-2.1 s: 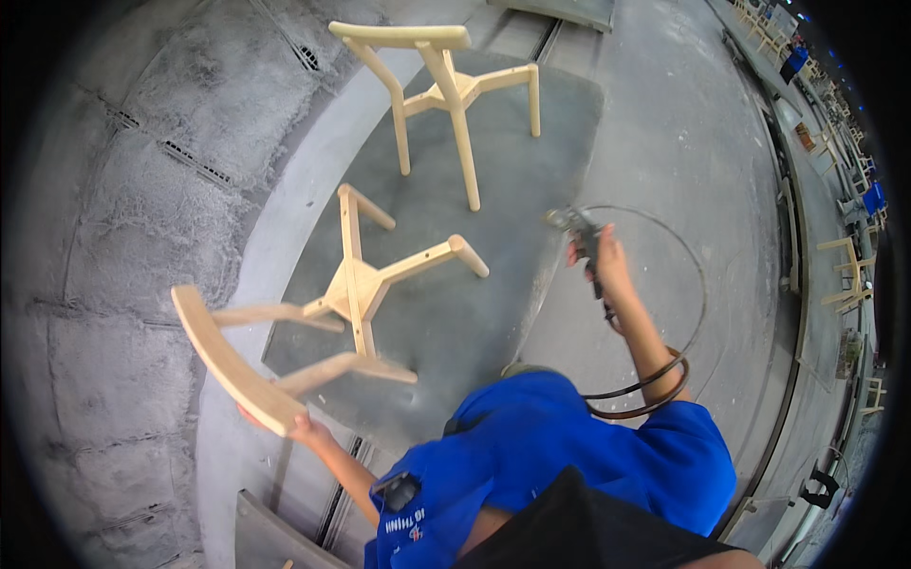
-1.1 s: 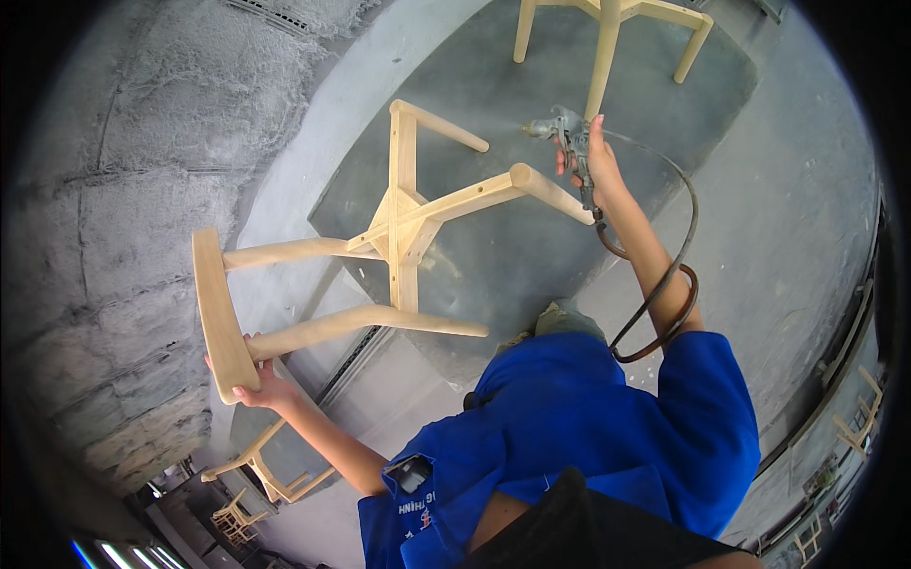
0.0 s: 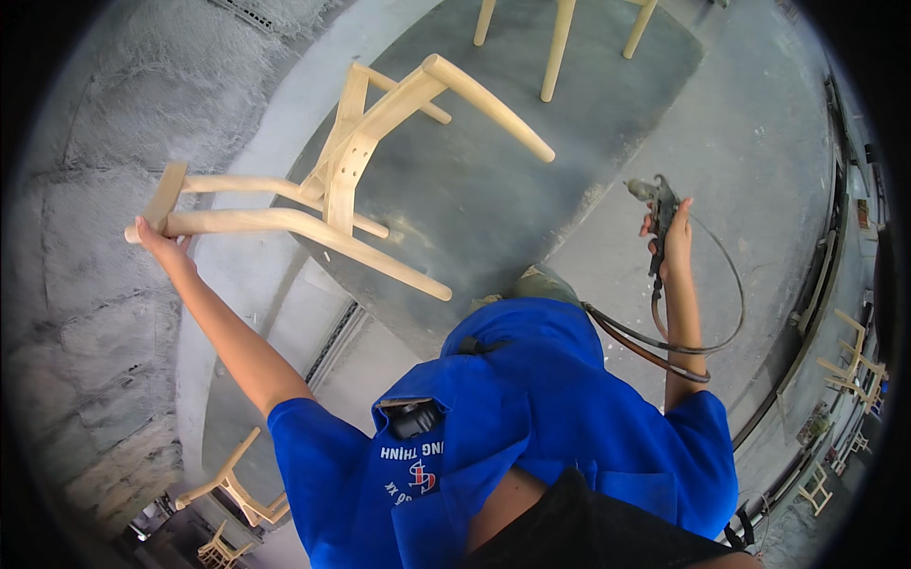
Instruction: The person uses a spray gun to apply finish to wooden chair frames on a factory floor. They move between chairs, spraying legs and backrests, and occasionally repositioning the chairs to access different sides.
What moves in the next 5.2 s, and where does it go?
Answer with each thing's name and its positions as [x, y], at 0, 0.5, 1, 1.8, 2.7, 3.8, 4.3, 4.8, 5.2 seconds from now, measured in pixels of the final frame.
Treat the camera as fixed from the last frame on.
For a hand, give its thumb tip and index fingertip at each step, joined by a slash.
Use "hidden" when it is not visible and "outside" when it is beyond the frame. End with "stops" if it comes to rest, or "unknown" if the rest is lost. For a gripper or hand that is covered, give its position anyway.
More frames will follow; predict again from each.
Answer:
light wooden chair frame: [346, 154] [342, 164] [327, 177] [322, 183] [311, 184] [268, 243] [353, 189] [421, 145] [445, 204]
metal spray gun with hoses: [660, 206] [520, 252] [513, 271] [385, 313] [437, 216] [425, 136] [710, 219] [677, 242] [612, 173]
left hand: [140, 215]/[146, 217] [152, 194]/[139, 197] [153, 191]/[134, 193] [121, 195]/[133, 191] [142, 174]/[127, 180] [146, 240]/[128, 230] [355, 198]/[319, 139] [311, 193]/[296, 173] [282, 280]/[230, 236]
right hand: [689, 194]/[649, 205] [556, 265]/[523, 260] [528, 331]/[523, 260] [458, 409]/[394, 276] [446, 233]/[441, 205] [436, 117]/[440, 138] [789, 295]/[674, 186] [714, 245]/[662, 239] [641, 163]/[597, 178]

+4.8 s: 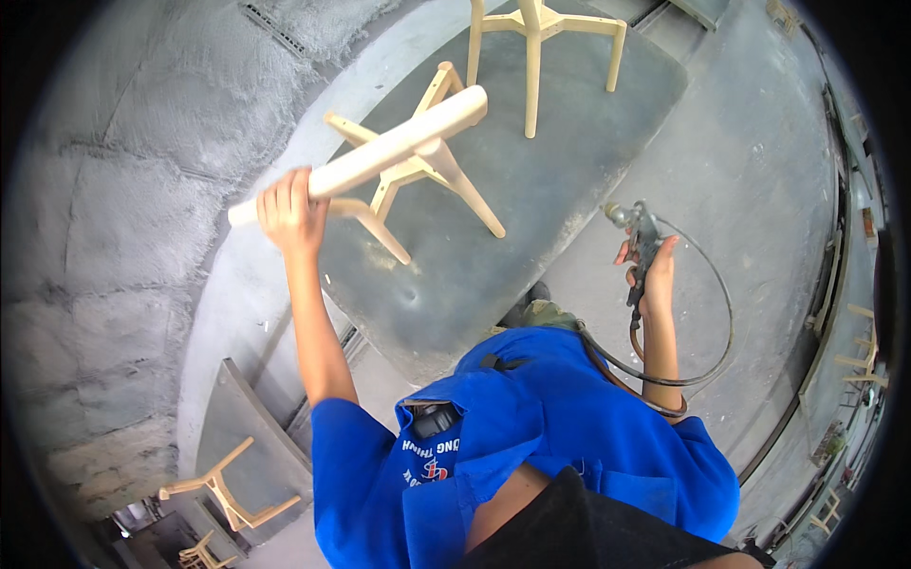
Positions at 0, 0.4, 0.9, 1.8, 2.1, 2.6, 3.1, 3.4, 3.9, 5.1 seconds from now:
light wooden chair frame: [408, 154] [419, 203] [353, 202] [296, 194] [297, 196] [302, 193] [304, 191] [299, 195] [305, 201] [320, 211]
metal spray gun with hoses: [642, 235] [579, 177] [525, 179] [372, 244] [424, 272] [393, 207] [371, 255] [395, 230] [383, 195] [120, 326]
left hand: [318, 190]/[306, 169] [285, 245]/[252, 196] [282, 229]/[234, 220] [353, 280]/[323, 268] [362, 282]/[341, 271] [360, 286]/[348, 276] [358, 285]/[346, 277] [360, 286]/[349, 280] [379, 294]/[342, 299] [419, 303]/[385, 304]
right hand: [677, 232]/[629, 235] [604, 167]/[567, 184] [538, 156]/[518, 180] [380, 220]/[371, 246] [425, 255]/[422, 280] [403, 202]/[391, 220] [374, 262]/[378, 254] [397, 253]/[407, 227] [390, 192]/[391, 203] [112, 355]/[140, 287]

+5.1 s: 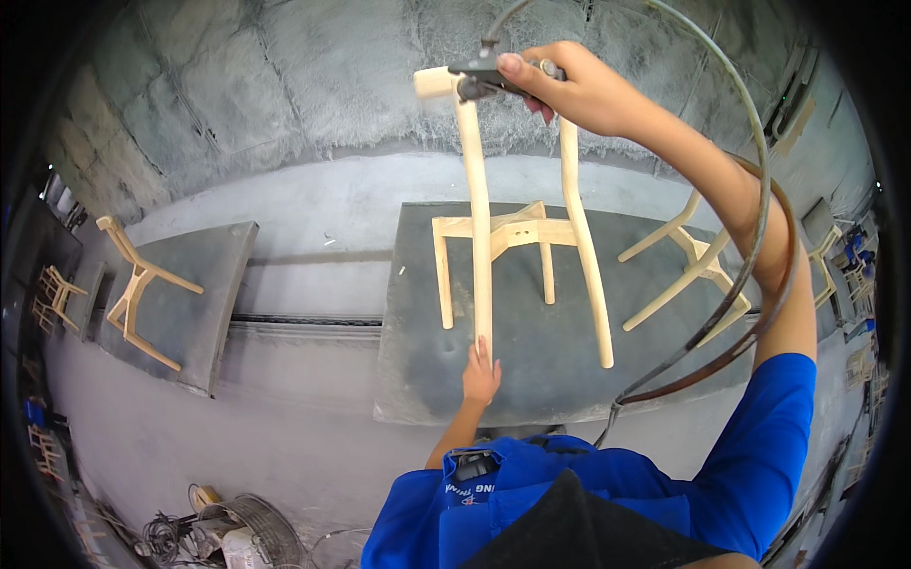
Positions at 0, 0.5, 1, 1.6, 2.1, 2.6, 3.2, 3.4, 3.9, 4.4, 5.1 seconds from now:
light wooden chair frame: [512, 230] [515, 231] [513, 238] [516, 246] [533, 281] [561, 284] stops
metal spray gun with hoses: [487, 77] [561, 88] [650, 95] [729, 147] [686, 389] [718, 432] [647, 438] [633, 452] [628, 426] [552, 444] [646, 440]
left hand: [498, 362]/[479, 337] [496, 362]/[479, 336] [494, 371]/[476, 347] [491, 387]/[473, 366] [495, 329]/[473, 317] [532, 340]/[520, 336] [574, 513]/[564, 517] [583, 513]/[572, 511] [570, 527]/[578, 498] [520, 524]/[515, 510] [540, 563]/[548, 543]
right hand: [489, 69]/[512, 96] [577, 75]/[586, 110] [674, 93]/[671, 112] [735, 174]/[733, 140] [707, 388]/[677, 397] [745, 446]/[708, 429] [671, 438]/[642, 431] [654, 452]/[627, 451] [654, 437]/[619, 420] [581, 441]/[548, 437] [696, 486]/[635, 436]

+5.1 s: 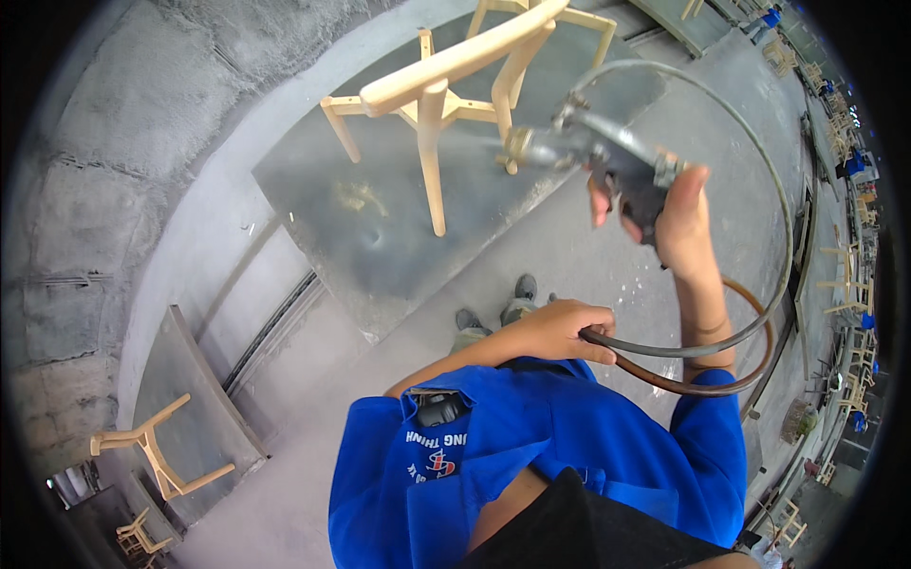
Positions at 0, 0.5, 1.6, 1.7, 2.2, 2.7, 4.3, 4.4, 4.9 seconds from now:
metal spray gun with hoses: [605, 156] [737, 88] [671, 90] [657, 107] [607, 121] [574, 182] [513, 195] [502, 206] [479, 232]
left hand: [608, 365]/[601, 339] [552, 231]/[532, 180] [540, 94]/[520, 69] [555, 139]/[547, 121] [593, 243]/[591, 253] [572, 273]/[559, 244] [554, 282]/[545, 254] [551, 283]/[542, 260] [495, 271]/[488, 252]
right hand: [707, 168]/[593, 166] [773, 93]/[719, 90] [701, 132]/[672, 90] [686, 138]/[651, 100] [635, 114]/[601, 122] [582, 170]/[571, 183] [532, 171]/[505, 193] [529, 188]/[494, 209] [488, 214]/[476, 232]

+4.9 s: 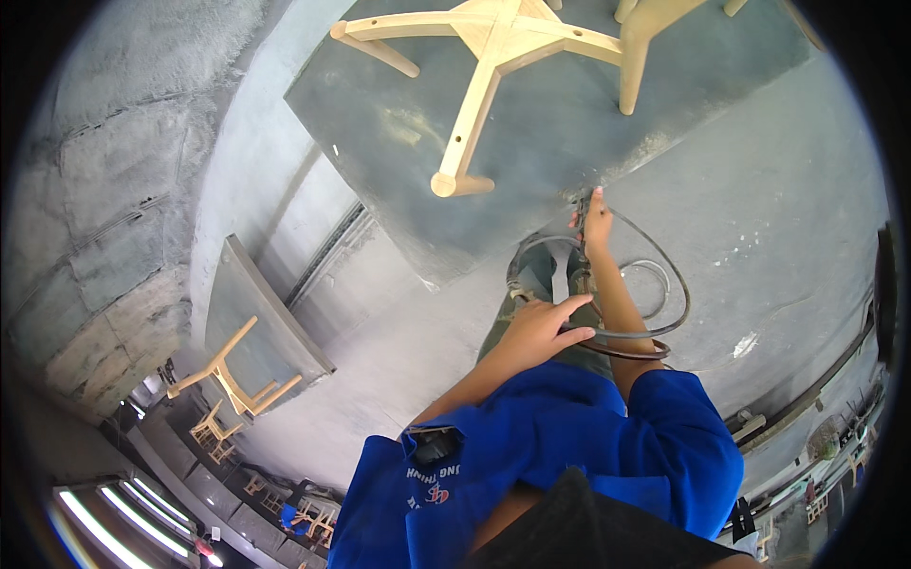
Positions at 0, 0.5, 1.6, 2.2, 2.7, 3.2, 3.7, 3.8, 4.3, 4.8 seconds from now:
light wooden chair frame: [505, 28] [505, 28] [528, 97] outside stops
metal spray gun with hoses: [584, 206] [527, 125] [762, 281] [782, 228] [735, 252] [705, 239] [588, 212] [583, 221] [577, 108] [626, 102]
left hand: [591, 335]/[589, 293] [534, 284]/[529, 252] [568, 210]/[579, 214] [682, 286]/[672, 291] [645, 368]/[636, 338] [609, 387]/[603, 347] [583, 363]/[576, 324] [580, 355]/[569, 317] [541, 294]/[528, 274] [539, 286]/[530, 264]
right hand: [600, 186]/[579, 202] [560, 116]/[523, 123] [771, 284]/[751, 279] [801, 233]/[771, 225] [748, 245]/[728, 244] [717, 237]/[689, 234] [593, 202]/[578, 215] [588, 198]/[575, 211] [593, 110]/[564, 108] [643, 112]/[614, 100]

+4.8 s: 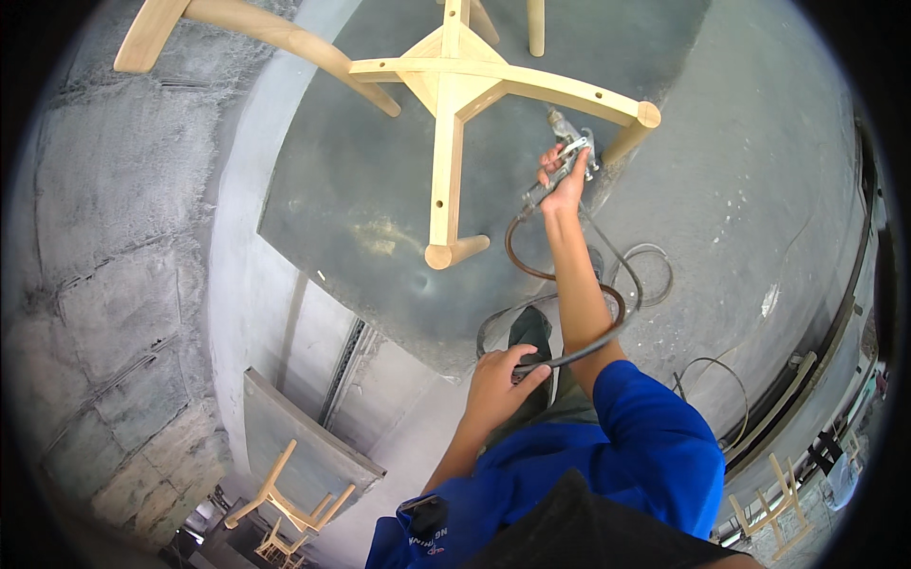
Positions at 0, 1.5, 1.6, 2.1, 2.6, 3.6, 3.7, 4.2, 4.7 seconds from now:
metal spray gun with hoses: [572, 145] [483, 118] [491, 137] [35, 306] hidden hidden hidden [789, 191] [746, 233]
left hand: [547, 371]/[532, 351] [443, 428]/[458, 395] [428, 436]/[447, 400] [391, 515]/[420, 481] [419, 548]/[462, 492] [682, 419]/[683, 380] [696, 417]/[696, 378] [744, 401]/[741, 366] [707, 441]/[715, 403]
right hand: [592, 148]/[560, 148] [508, 95]/[473, 123] [503, 103]/[478, 134] [63, 347]/[39, 279] unknown

